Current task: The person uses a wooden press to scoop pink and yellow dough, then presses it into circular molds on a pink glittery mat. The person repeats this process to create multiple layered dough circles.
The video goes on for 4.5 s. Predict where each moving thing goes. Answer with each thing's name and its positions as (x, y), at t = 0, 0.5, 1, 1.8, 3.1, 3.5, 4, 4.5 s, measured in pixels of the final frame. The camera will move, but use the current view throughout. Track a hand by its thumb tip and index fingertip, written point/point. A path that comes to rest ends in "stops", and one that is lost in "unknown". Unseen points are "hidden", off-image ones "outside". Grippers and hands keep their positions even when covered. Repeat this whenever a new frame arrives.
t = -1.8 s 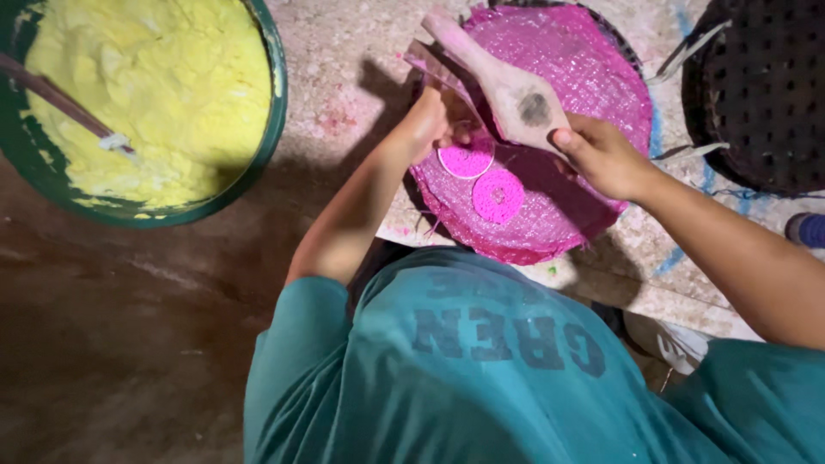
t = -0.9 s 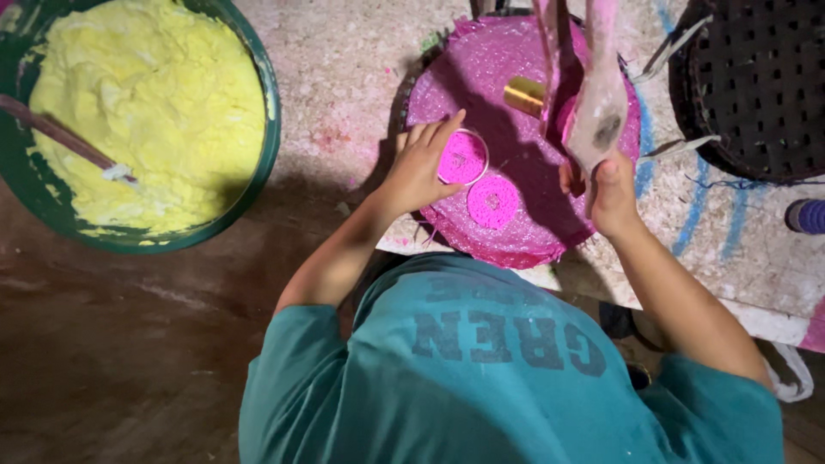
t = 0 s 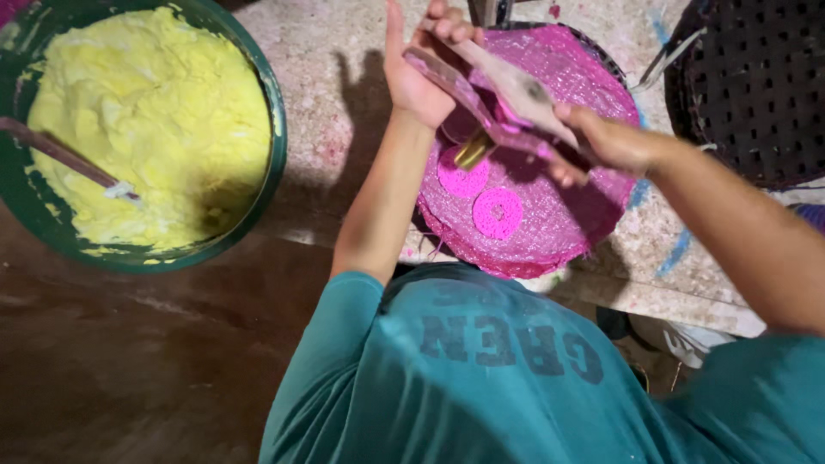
pink-stained wooden dough press: (513, 106) (487, 90) (473, 74) (511, 44) (632, 75) (478, 231) (180, 376) outside
white ring mold: (462, 126) (462, 126) (462, 126) (462, 126) (488, 56) (476, 54) stops
left hand: (378, 6)/(435, 14) (360, 22)/(396, 39) outside/(380, 20) (437, 46)/(464, 57) (506, 94)/(483, 4) (463, 286)/(483, 233) (168, 360)/(179, 327) outside
right hand: (561, 104)/(546, 154) (521, 98)/(536, 132) (502, 86)/(515, 104) (548, 62)/(559, 96) (660, 133)/(609, 148) (514, 281)/(542, 220) (183, 379)/(235, 320) outside

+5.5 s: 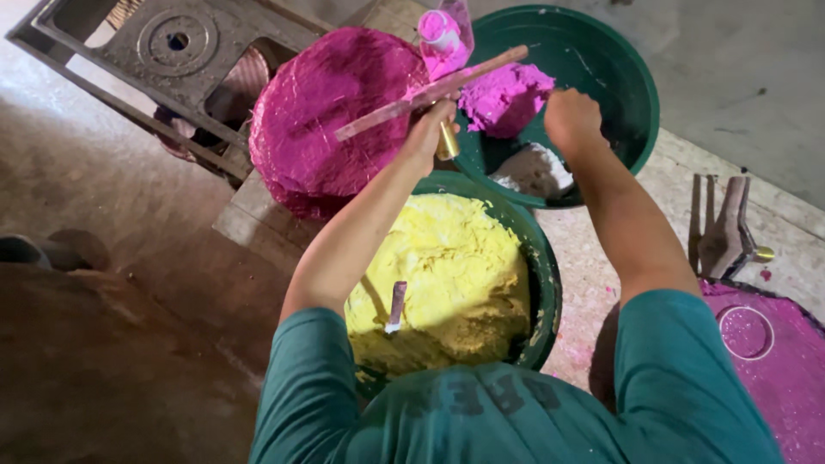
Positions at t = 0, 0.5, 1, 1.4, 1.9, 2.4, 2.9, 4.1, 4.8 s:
pink-stained wooden dough press: (438, 88) (448, 85) (404, 84) (393, 133) (439, 192) (410, 164) (425, 145) (429, 193) (398, 190)
wooden spatula with pink dough: (552, 93) (537, 114) (523, 134) (608, 118) (546, 164) (559, 168) (483, 175) (525, 203) (567, 200)
left hand: (452, 106)/(456, 100) (461, 100)/(464, 104) (427, 97)/(428, 104) (411, 135)/(388, 110) (452, 198)/(442, 171) (413, 198)/(409, 183) (433, 173)/(418, 153) (436, 194)/(414, 145) (398, 204)/(400, 165)
right hand: (558, 110)/(556, 110) (516, 120)/(514, 114) (532, 150)/(519, 142) (623, 147)/(601, 135) (552, 206)/(536, 194) (546, 212)/(524, 197) (485, 217)/(471, 185) (481, 243)/(470, 222) (532, 254)/(527, 240)

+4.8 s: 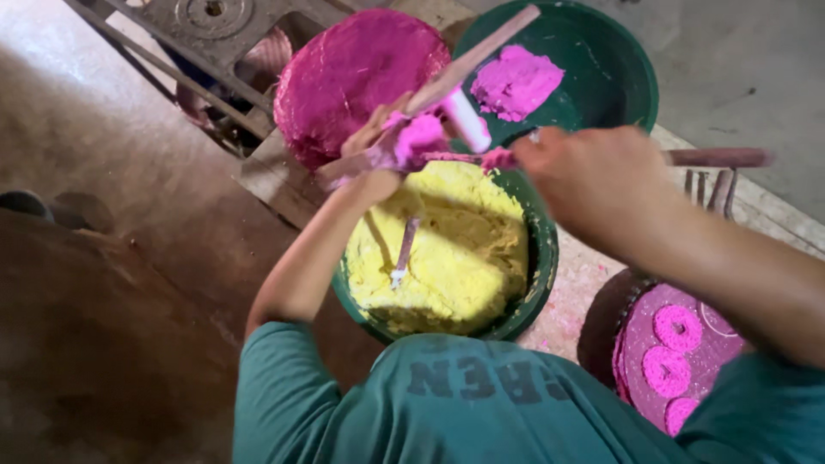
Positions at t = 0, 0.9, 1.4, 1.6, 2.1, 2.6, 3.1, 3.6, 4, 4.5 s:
pink-stained wooden dough press: (419, 131) (403, 88) (425, 79) (449, 77) (350, 58) (562, 232) (658, 382) outside outside outside
round pink glittery mat: (681, 354) (681, 354) (681, 354) (681, 354) (681, 354) (681, 354) (681, 354) (758, 400) (740, 406) (812, 432)
wooden spatula with pink dough: (580, 159) (476, 193) (505, 159) (550, 107) (560, 90) (545, 117) (545, 117) (545, 117) hidden hidden
left hand: (418, 146)/(424, 106) (410, 83)/(404, 49) (411, 74)/(401, 21) (406, 81)/(424, 33) (376, 88)/(372, 77) (536, 270)/(541, 227) (618, 404)/(634, 384) (676, 281)/(670, 279) (599, 327)/(603, 311) (667, 404)/(706, 346)
right hand: (540, 174)/(537, 164) (486, 194)/(477, 164) (509, 168)/(502, 147) (552, 122)/(542, 107) (559, 99)/(554, 102) (706, 220)/(773, 117) (694, 442)/(765, 420) outside outside outside

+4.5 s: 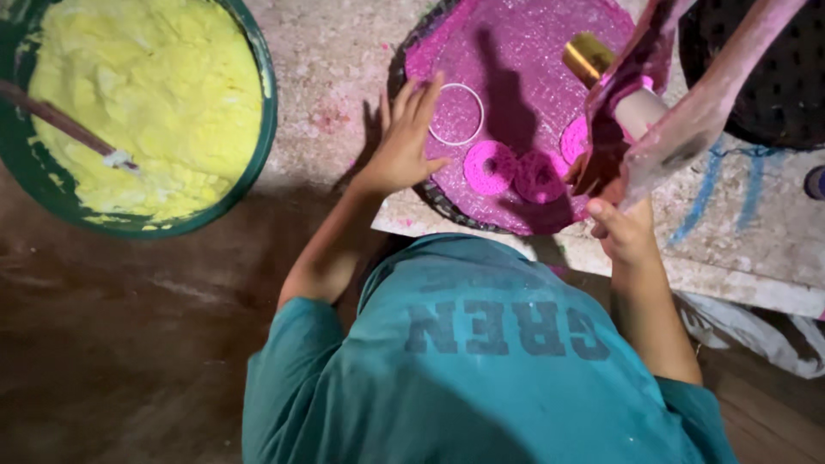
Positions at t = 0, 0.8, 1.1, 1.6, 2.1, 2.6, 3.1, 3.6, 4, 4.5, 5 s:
pink-stained wooden dough press: (651, 122) (506, 70) (483, 57) (489, 52) (482, 65) (500, 59) (564, 33) (599, 26) (564, 15) outside outside
white ring mold: (454, 113) (454, 113) (454, 113) (454, 113) (454, 113) (454, 113) (456, 116) (477, 68) (478, 53) stops
left hand: (446, 164)/(432, 79) (399, 14)/(443, 2) (368, 3)/(397, 2) outside/(416, 6) outside/(412, 9) (429, 47)/(465, 73) (454, 158)/(451, 71) (475, 115)/(469, 23) outside outside outside
right hand: (593, 209)/(599, 150) (586, 133)/(541, 175) (547, 112)/(537, 164) (542, 104)/(553, 148) (535, 114)/(536, 160) (547, 110)/(542, 136) (603, 99)/(564, 123) (630, 110)/(579, 129) (603, 91)/(566, 134) (536, 21)/(546, 88) (535, 12)/(550, 36)

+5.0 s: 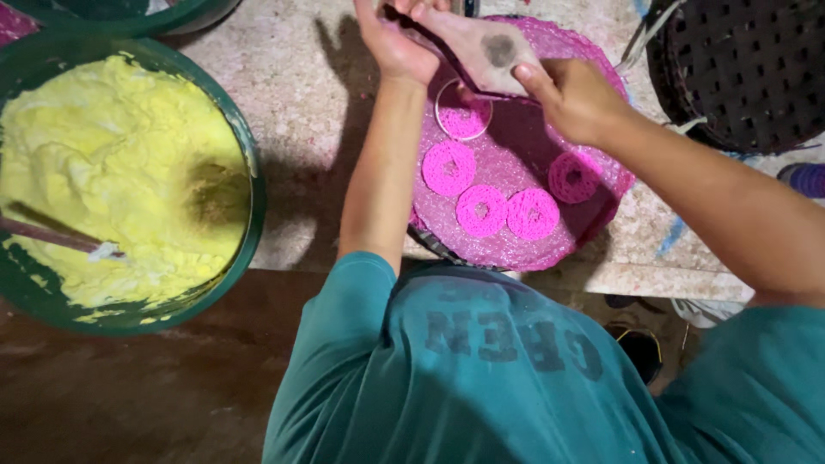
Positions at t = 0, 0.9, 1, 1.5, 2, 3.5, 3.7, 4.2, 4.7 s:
pink-stained wooden dough press: (487, 57) (511, 30) (525, 24) (635, 78) (604, 164) (294, 50) stops
wooden dough press with dark metal plate: hidden (511, 19) (511, 19) (511, 19) (511, 19) outside outside (426, 149) (438, 142)
white ring mold: (463, 110) (463, 110) (463, 110) (469, 103) (515, 163) (496, 145) stops
left hand: outside/(391, 8) (427, 15)/(470, 46) (436, 36)/(449, 35) (482, 135)/(453, 53) (540, 227)/(565, 159) (21, 323)/outside (104, 309)/(76, 295) (325, 25)/(349, 32) (356, 53)/(366, 74)
right hand: (520, 68)/(534, 83) (551, 54)/(561, 88) (563, 50)/(567, 82) (664, 135)/(613, 147) (619, 260)/(608, 233) (414, 8)/outside outside (484, 142)/(463, 182) (488, 143)/(499, 176)

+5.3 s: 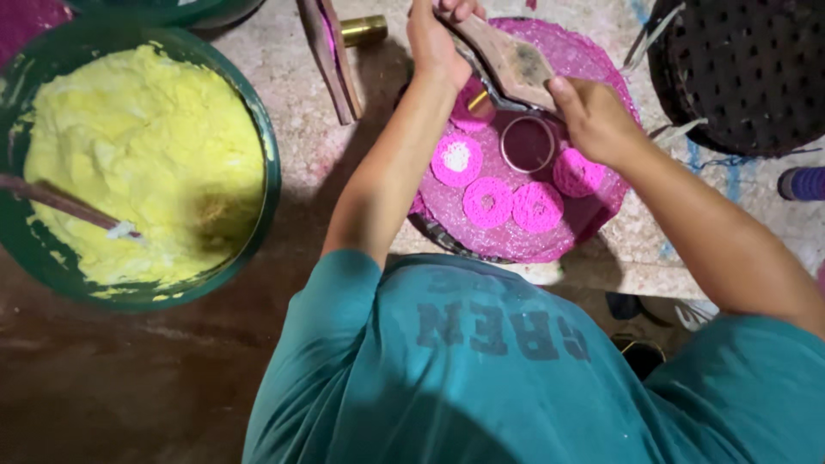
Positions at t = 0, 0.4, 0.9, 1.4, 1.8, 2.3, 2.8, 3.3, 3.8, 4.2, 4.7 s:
wooden dough press with dark metal plate: (513, 71) (510, 52) (524, 35) (375, 220) (197, 447) outside outside outside outside (7, 245) outside
wooden spatula with white residue: (70, 208) (70, 208) (70, 208) (70, 208) (70, 208) (70, 208) (153, 196) (97, 215) (164, 193) (110, 174) (137, 154)
left hand: outside/(437, 6) outside (461, 36)/(460, 37) (324, 185)/(256, 122) (83, 402)/(5, 361) outside outside outside outside (44, 260)/outside (21, 251)/outside
right hand: (554, 79)/(556, 116) (548, 63)/(550, 88) (561, 63)/(560, 89) (420, 251)/(422, 188) (215, 413)/(234, 367) outside (81, 259)/(86, 250) (46, 250)/(5, 243) (83, 238)/(89, 245) (19, 232)/(19, 221) (7, 238)/outside

